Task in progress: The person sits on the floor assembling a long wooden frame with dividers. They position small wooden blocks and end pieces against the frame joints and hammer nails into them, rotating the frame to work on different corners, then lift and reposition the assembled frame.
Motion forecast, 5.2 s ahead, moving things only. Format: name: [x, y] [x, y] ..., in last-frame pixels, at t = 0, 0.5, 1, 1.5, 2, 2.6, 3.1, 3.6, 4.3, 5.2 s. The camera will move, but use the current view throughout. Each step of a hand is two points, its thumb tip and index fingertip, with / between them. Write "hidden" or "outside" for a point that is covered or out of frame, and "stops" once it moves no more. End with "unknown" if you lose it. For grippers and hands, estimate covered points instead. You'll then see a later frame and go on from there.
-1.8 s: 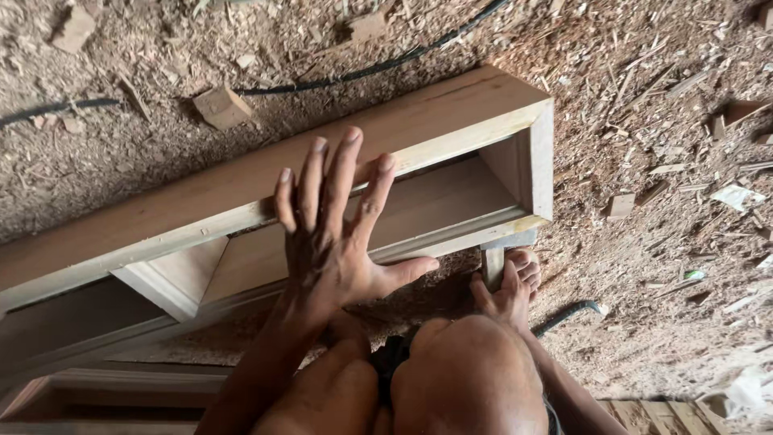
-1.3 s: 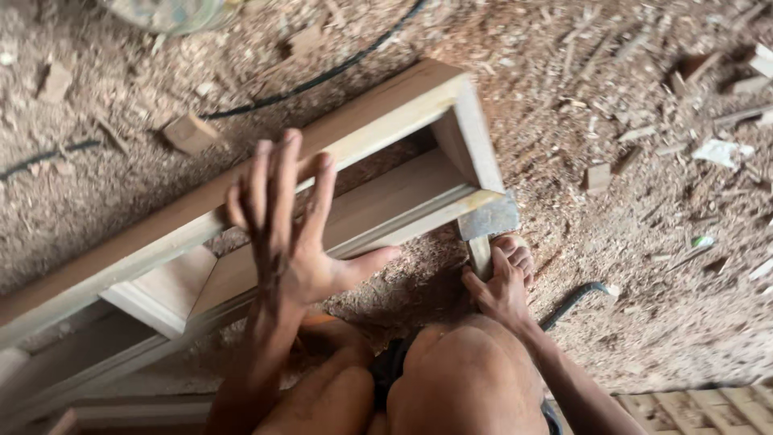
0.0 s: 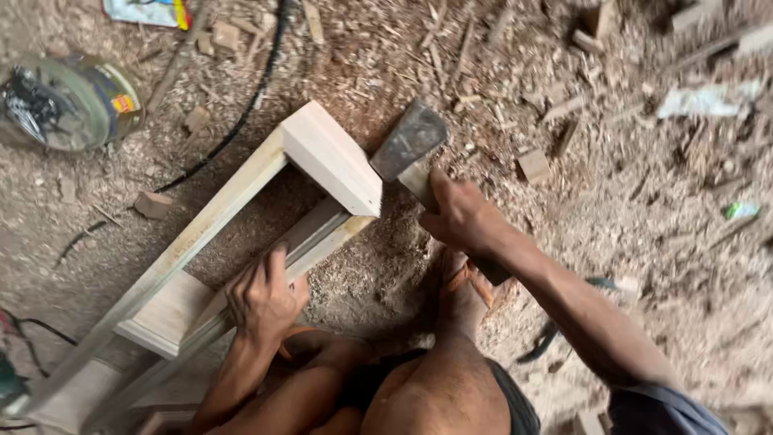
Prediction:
long wooden frame with dividers: [211, 272] [259, 269] [254, 271] [213, 266] [213, 266] [213, 266] [213, 266] [214, 231] [227, 250] [200, 288]
hatchet with wooden handle: [420, 179] [480, 192] [490, 184] [468, 204] [453, 222] [456, 229] [468, 221] [489, 192] [382, 111] [450, 135]
small metal nail: hidden hidden hidden hidden hidden [158, 145] [260, 120] [292, 105] [309, 116] hidden
left hand: [288, 257]/[282, 243] [309, 245]/[305, 242] [312, 248]/[295, 236] unknown
right hand: [433, 210]/[432, 194] [468, 236]/[487, 222] [462, 214]/[471, 215] [449, 231]/[464, 230] [445, 256]/[463, 246] [439, 253]/[460, 257] [451, 248]/[470, 246] [470, 222]/[489, 220] [392, 152]/[404, 144] [432, 166]/[457, 161]

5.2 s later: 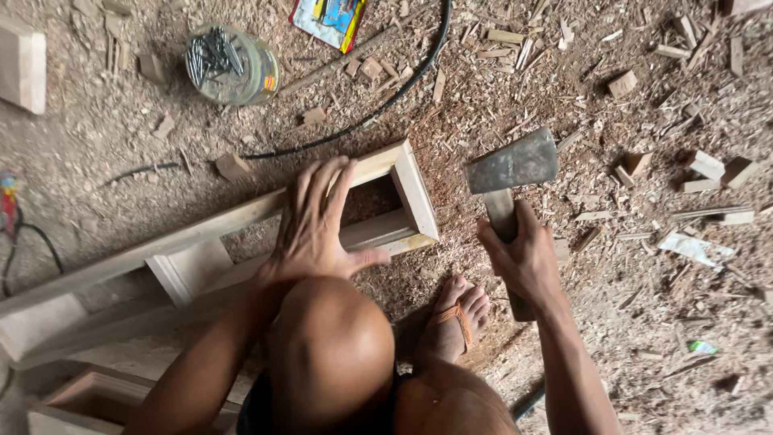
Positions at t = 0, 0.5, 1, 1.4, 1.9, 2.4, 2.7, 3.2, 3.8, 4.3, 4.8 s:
long wooden frame with dividers: [230, 254] [249, 253] [254, 251] [247, 250] [223, 242] [215, 244] [210, 247] [214, 245] [211, 242] [212, 250] [239, 248]
hatchet with wooden handle: [504, 203] [458, 30] [444, 100] [512, 181] [533, 230] [521, 156] [536, 159] [463, 158] [466, 160] [437, 183] [480, 272]
left hand: [386, 253]/[350, 159] [387, 248]/[346, 190] [384, 251]/[363, 204] [373, 250]/[353, 199] [370, 253]/[352, 160] [369, 251]/[369, 221] [365, 253]/[366, 220] [363, 251]/[365, 218] [360, 252]/[364, 218] [361, 258]/[367, 217] [379, 258]/[377, 202]
right hand: [482, 222]/[501, 225] [486, 39]/[469, 31] [470, 68]/[461, 73] [487, 202]/[500, 186] [516, 241]/[515, 239] [493, 172]/[489, 172] [508, 178]/[499, 185] [486, 176]/[474, 184] [468, 179]/[456, 176] [446, 192]/[437, 200] [457, 283]/[461, 284]

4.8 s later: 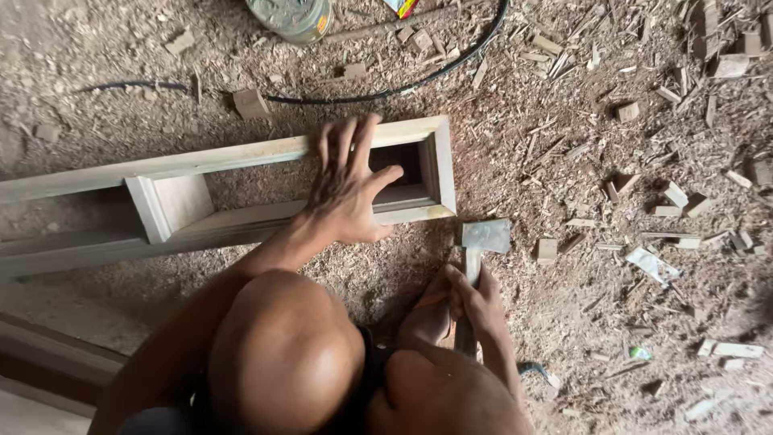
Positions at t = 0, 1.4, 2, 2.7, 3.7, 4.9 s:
long wooden frame with dividers: [223, 199] [234, 215] [234, 200] [209, 184] [218, 199] [218, 235]
hatchet with wooden handle: [476, 260] [470, 259] [459, 252] [457, 254] [468, 255] [470, 252]
left hand: [383, 231]/[395, 174] [180, 199]/[181, 188] [187, 210]/[172, 190] [201, 177]/[160, 154] [184, 164]/[193, 138] [244, 274]/[242, 200]

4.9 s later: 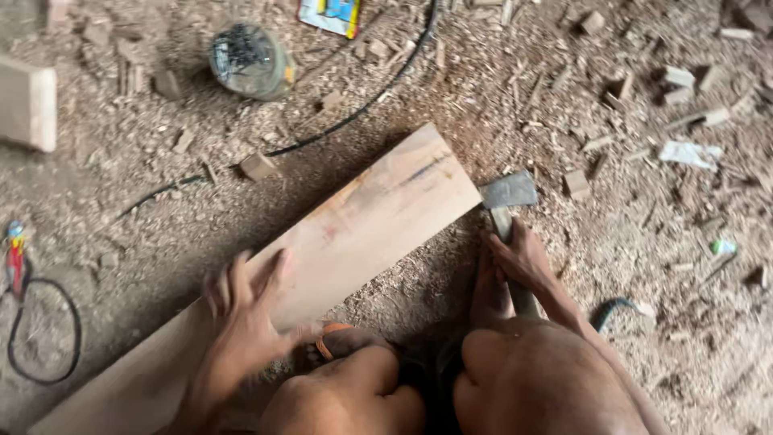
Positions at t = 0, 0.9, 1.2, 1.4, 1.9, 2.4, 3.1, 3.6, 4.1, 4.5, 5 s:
long wooden frame with dividers: [272, 290] [264, 289] [264, 289] [264, 289] [264, 289] [264, 289] [264, 289] [264, 289] [264, 289] [258, 293] [261, 302]
hatchet with wooden handle: [502, 217] [502, 220] [501, 220] [501, 222] [502, 222] [502, 221] [502, 217] [557, 160] [505, 150] [576, 161] [497, 159]
left hand: [306, 315]/[280, 249] [209, 50]/[204, 40] [213, 55]/[212, 43] [226, 64]/[222, 53] [237, 59]/[233, 54] [240, 53]/[233, 51] [420, 128]/[419, 125] [427, 133]/[424, 135] [426, 137]/[424, 139] [403, 125]/[408, 92] [389, 129]/[384, 77]
right hand: [487, 233]/[501, 237] [486, 234]/[501, 239] [488, 236]/[501, 241] [489, 237]/[500, 241] [488, 236]/[500, 240] [486, 234]/[496, 238] [488, 229]/[498, 233] [506, 187]/[527, 160] [478, 172]/[488, 157] [500, 170]/[507, 144] [491, 169]/[498, 150]

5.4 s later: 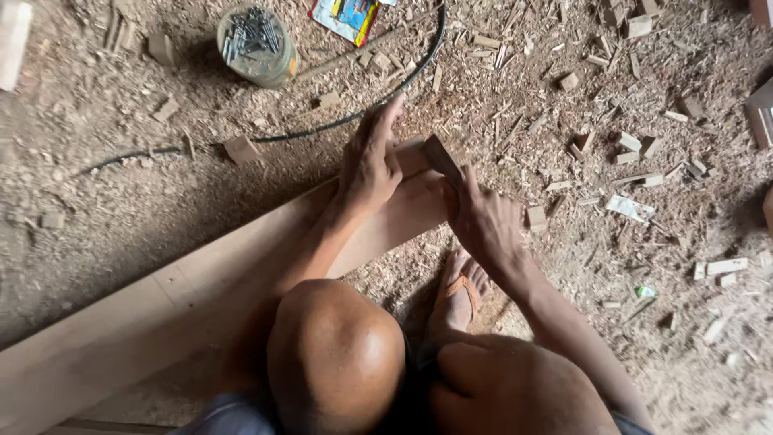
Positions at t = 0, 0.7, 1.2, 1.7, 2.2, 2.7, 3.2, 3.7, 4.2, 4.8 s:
long wooden frame with dividers: [223, 284] [237, 274] [237, 274] [237, 274] [237, 274] [237, 274] [225, 285] [244, 271] [237, 275] [245, 274]
hatchet with wooden handle: [447, 169] [446, 203] [443, 204] [501, 206] [536, 243] [509, 262] [468, 227] [480, 204] [478, 243] [488, 221]
small metal nail: hidden hidden hidden [443, 190] [439, 206] stops
left hand: [385, 145]/[398, 94] [239, 41]/[238, 34] [250, 35]/[251, 30] [442, 189]/[439, 185] [437, 201]/[437, 202] [438, 202]/[439, 206] [410, 174]/[425, 142] [404, 175]/[407, 131] [402, 175]/[411, 128] [394, 264]/[385, 206]
right hand: [455, 185]/[464, 180] [450, 222]/[453, 212] [447, 223]/[456, 216] [478, 228]/[486, 223] [504, 262]/[520, 251] [484, 258]/[494, 239] [475, 240]/[479, 226] [482, 233]/[487, 232] [474, 239]/[483, 231] [477, 241]/[481, 242]

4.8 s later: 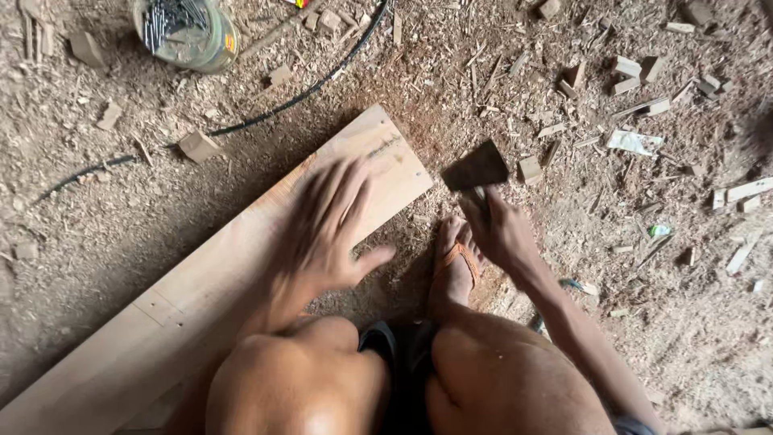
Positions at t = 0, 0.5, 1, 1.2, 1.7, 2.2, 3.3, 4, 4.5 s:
long wooden frame with dividers: [223, 278] [205, 258] [215, 259] [223, 244] [239, 242] [214, 215] [183, 251] stops
hatchet with wooden handle: [477, 181] [459, 229] [469, 228] [470, 231] [473, 235] [470, 237] [470, 230] [468, 229] [472, 201]
small metal nail: hidden hidden hidden hidden hidden hidden hidden [168, 40] [359, 72]
left hand: [379, 244]/[357, 183] [201, 281]/[206, 226] [209, 235]/[210, 193] [246, 273]/[213, 238] [263, 289]/[223, 269] [179, 245]/[154, 251] [145, 44]/[140, 41] [169, 54]/[164, 47] [357, 80]/[356, 81]
right hand: [468, 204]/[474, 204] [449, 245]/[459, 236] [457, 242]/[464, 250] [457, 243]/[466, 253] [456, 241]/[466, 255] [456, 244]/[470, 240] [458, 238]/[462, 243] [457, 237]/[463, 246] [456, 206]/[459, 215]

